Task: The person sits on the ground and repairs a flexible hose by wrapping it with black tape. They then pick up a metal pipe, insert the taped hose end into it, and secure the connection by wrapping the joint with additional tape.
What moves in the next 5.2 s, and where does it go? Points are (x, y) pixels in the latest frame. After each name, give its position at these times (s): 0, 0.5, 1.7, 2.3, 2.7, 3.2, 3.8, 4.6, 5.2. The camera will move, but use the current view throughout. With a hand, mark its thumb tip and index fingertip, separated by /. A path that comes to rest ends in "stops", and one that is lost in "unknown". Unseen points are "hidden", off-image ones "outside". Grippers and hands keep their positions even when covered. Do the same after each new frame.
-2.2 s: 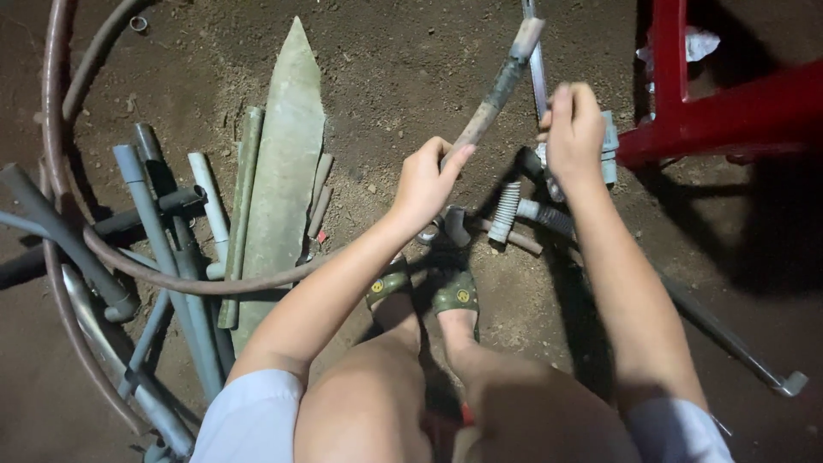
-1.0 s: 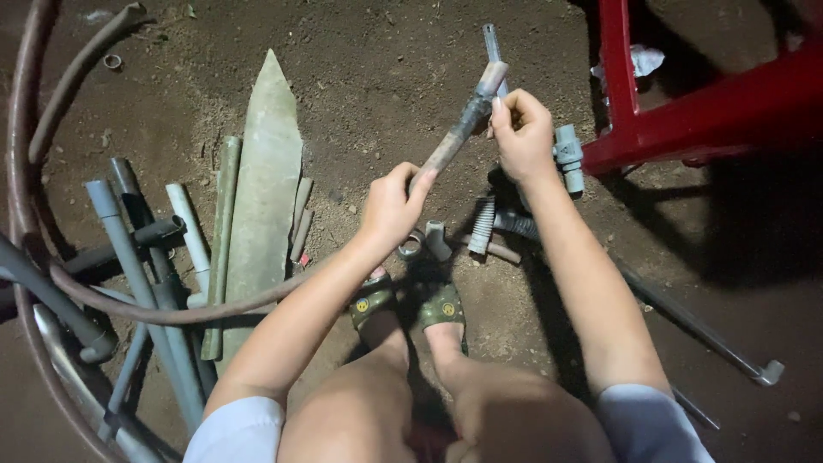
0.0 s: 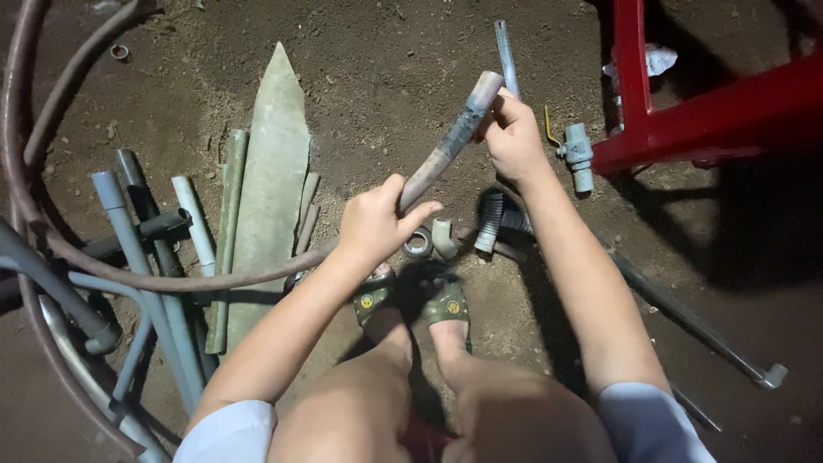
hacksaw blade with wrapped handle: (509, 67) (509, 67) (509, 67) (509, 67) (509, 67) (509, 67) (509, 67) (522, 120) (572, 103)
left hand: (436, 211)/(401, 202) (446, 223)/(413, 218) (438, 231)/(410, 228) (437, 235)/(419, 224) (436, 236)/(421, 224) (439, 236)/(421, 225) (430, 245)/(403, 238) (417, 199)/(396, 203) (453, 185)/(412, 171)
right hand: (471, 103)/(472, 127) (458, 110)/(463, 122) (544, 129)/(528, 107) (489, 163)/(497, 162) (492, 171)/(503, 170) (492, 178)/(504, 180) (496, 176)/(497, 125) (532, 167)/(550, 161) (547, 159)/(549, 157)

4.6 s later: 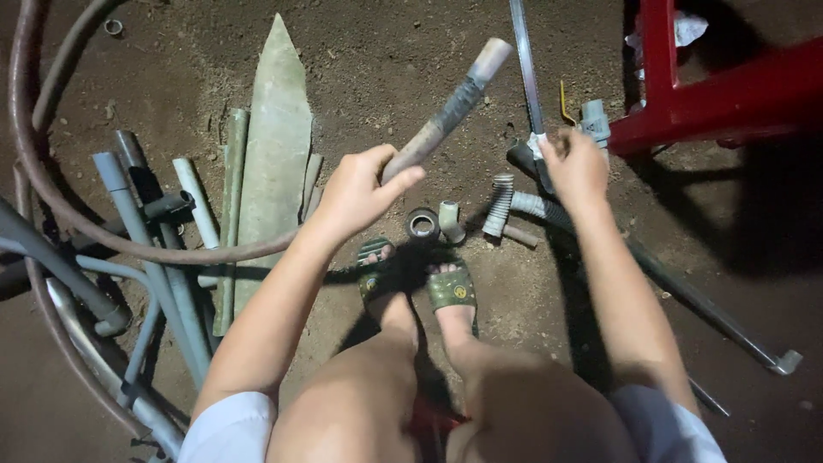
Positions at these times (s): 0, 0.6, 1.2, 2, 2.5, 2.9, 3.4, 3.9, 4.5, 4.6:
long brownish flexible hose with taped end: (224, 256) (211, 251) (209, 253) (209, 257) (213, 258) (209, 256) (212, 258) (209, 250) (199, 244) (202, 243)
hacksaw blade with wrapped handle: (531, 93) (587, 73) (445, 79) (450, 74) (448, 81) (452, 75) (527, 79) (528, 68) (537, 21) (540, 24)
left hand: (419, 177)/(398, 181) (457, 162)/(414, 147) (471, 165)/(437, 148) (466, 162)/(431, 147) (463, 168)/(429, 156) (466, 165)/(426, 139) (475, 181)/(428, 152) (462, 131)/(451, 124) (523, 120)/(466, 100) (524, 113)/(468, 100)
right hand: (540, 144)/(560, 138) (557, 135)/(560, 133) (475, 160)/(467, 144) (468, 160)/(466, 144) (467, 164)/(466, 144) (466, 167)/(468, 147) (498, 155)/(491, 159) (482, 138)/(472, 133) (472, 115)/(478, 88) (466, 115)/(478, 90)

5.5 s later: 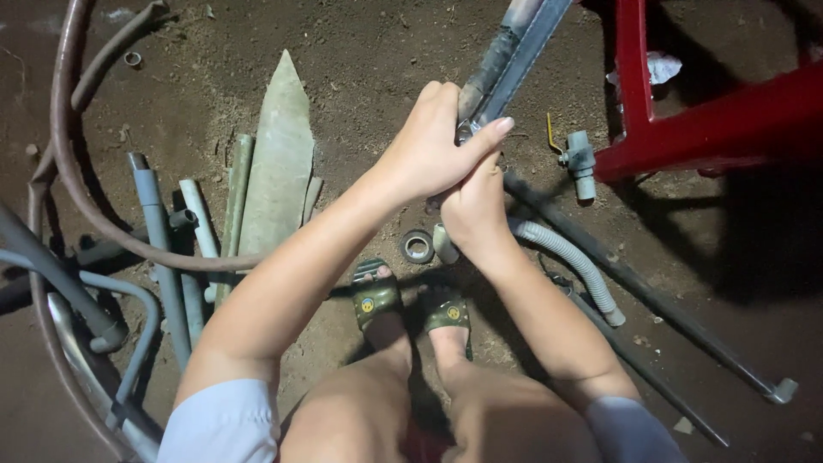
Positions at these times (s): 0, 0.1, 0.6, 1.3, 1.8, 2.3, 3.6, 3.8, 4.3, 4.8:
long brownish flexible hose with taped end: (212, 264) (211, 264) (215, 264) (221, 266) (219, 267) (224, 268) (231, 276) stops
hacksaw blade with wrapped handle: (517, 69) (521, 68) (502, 70) (540, 82) (532, 83) (528, 84) (517, 114) (508, 139) (504, 137) (511, 88)
left hand: (506, 126)/(466, 122) (507, 125)/(467, 127) (518, 132)/(471, 125) (478, 115)/(479, 128) (477, 117)/(475, 127) (472, 117)/(472, 126) (489, 169)/(467, 113) (480, 158)/(468, 132) (470, 170)/(457, 164) (462, 182)/(467, 178)
right hand: (442, 156)/(463, 140) (442, 157)/(462, 142) (446, 170)/(458, 155) (471, 159)/(489, 141) (469, 157)/(499, 137) (477, 161)/(482, 151) (503, 177)/(511, 169) (507, 188)/(521, 183) (501, 187)/(522, 181) (537, 128)/(519, 94)

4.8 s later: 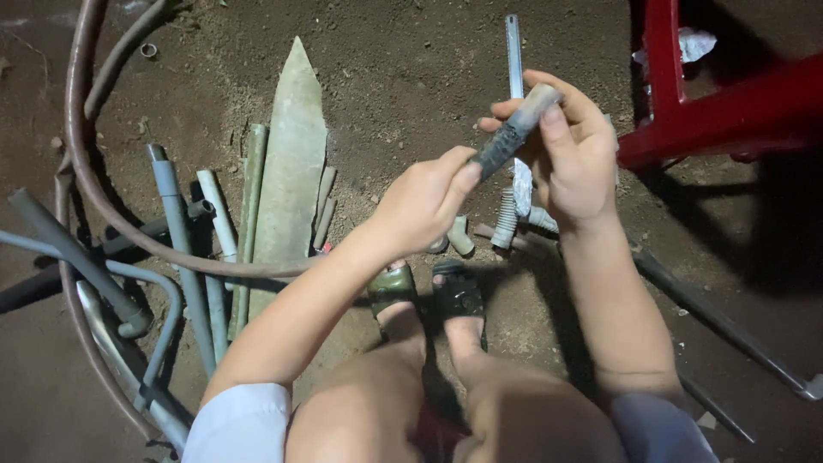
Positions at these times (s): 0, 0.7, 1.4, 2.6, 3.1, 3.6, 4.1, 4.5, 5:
long brownish flexible hose with taped end: (239, 270) (235, 272) (231, 268) (218, 254) (219, 250) (224, 252) (224, 254) (228, 254) (232, 253)
left hand: (471, 169)/(476, 165) (459, 171)/(468, 139) (461, 163)/(467, 142) (478, 87)/(451, 95) (445, 127)/(445, 89) (441, 113)/(440, 94) (443, 116)/(437, 101) (436, 123)/(430, 101) (454, 127)/(456, 97)
right hand: (548, 111)/(530, 76) (534, 101)/(523, 90) (527, 94)/(514, 89) (493, 32)/(480, 26) (496, 21)/(480, 30) (495, 27)/(480, 30) (495, 36)/(482, 34) (496, 38)/(484, 31) (502, 41)/(490, 37)

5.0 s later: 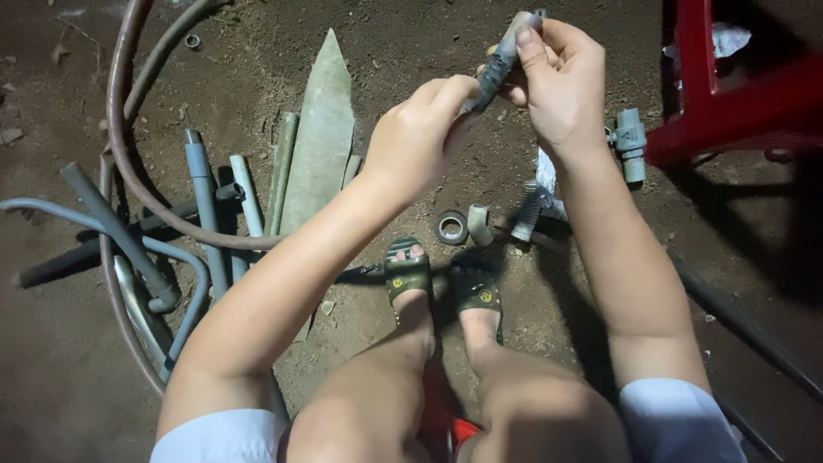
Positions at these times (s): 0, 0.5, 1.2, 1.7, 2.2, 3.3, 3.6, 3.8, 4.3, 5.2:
long brownish flexible hose with taped end: (247, 243) (246, 242) (242, 244) (238, 246) (235, 248) (245, 260) (246, 258) (247, 259) (249, 263) (239, 274)
left hand: (471, 122)/(473, 91) (463, 121)/(465, 102) (429, 87)/(433, 73) (429, 116)/(417, 124) (448, 174)/(449, 213) (493, 174)/(469, 173) (494, 174)/(470, 171) (494, 175)/(469, 175) (494, 171)/(472, 178) (486, 141)/(492, 121)
right hand: (523, 33)/(511, 29) (522, 37)/(511, 32) (522, 45)/(510, 38) (534, 57)/(516, 37) (555, 80)/(538, 54) (517, 136)/(530, 85) (520, 134)/(537, 81) (523, 136)/(540, 83) (529, 130)/(560, 74) (532, 106)/(525, 81)

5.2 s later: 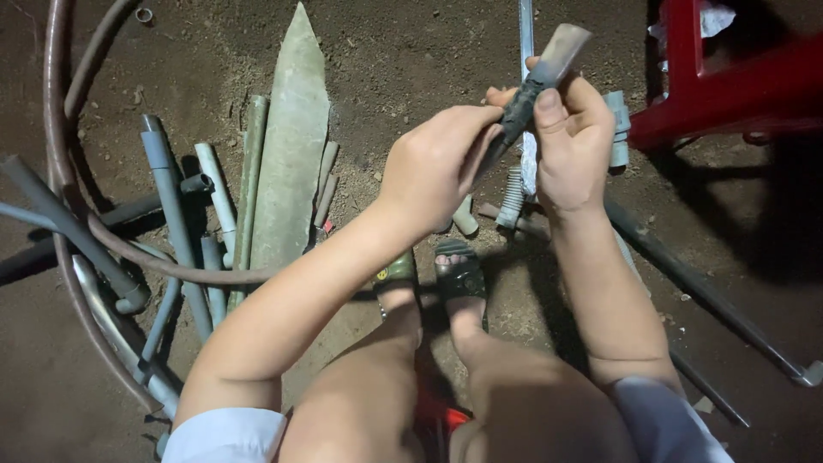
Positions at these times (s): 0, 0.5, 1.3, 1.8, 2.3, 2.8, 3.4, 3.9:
long brownish flexible hose with taped end: (231, 278) (227, 282) (225, 280) (221, 281) (222, 280) (226, 283) (231, 282) (339, 255)
left hand: (493, 133)/(499, 110) (485, 134)/(486, 129) (485, 124)/(480, 120) (482, 121)/(488, 123) (493, 119)/(502, 122) (493, 128)/(494, 123) (433, 140)/(428, 127) (399, 137)/(407, 130)
right hand: (542, 95)/(532, 66) (529, 100)/(523, 109) (529, 96)/(521, 87) (533, 105)/(521, 81) (537, 104)/(525, 87) (519, 104)/(506, 84) (531, 102)/(520, 89) (492, 120)/(505, 111)

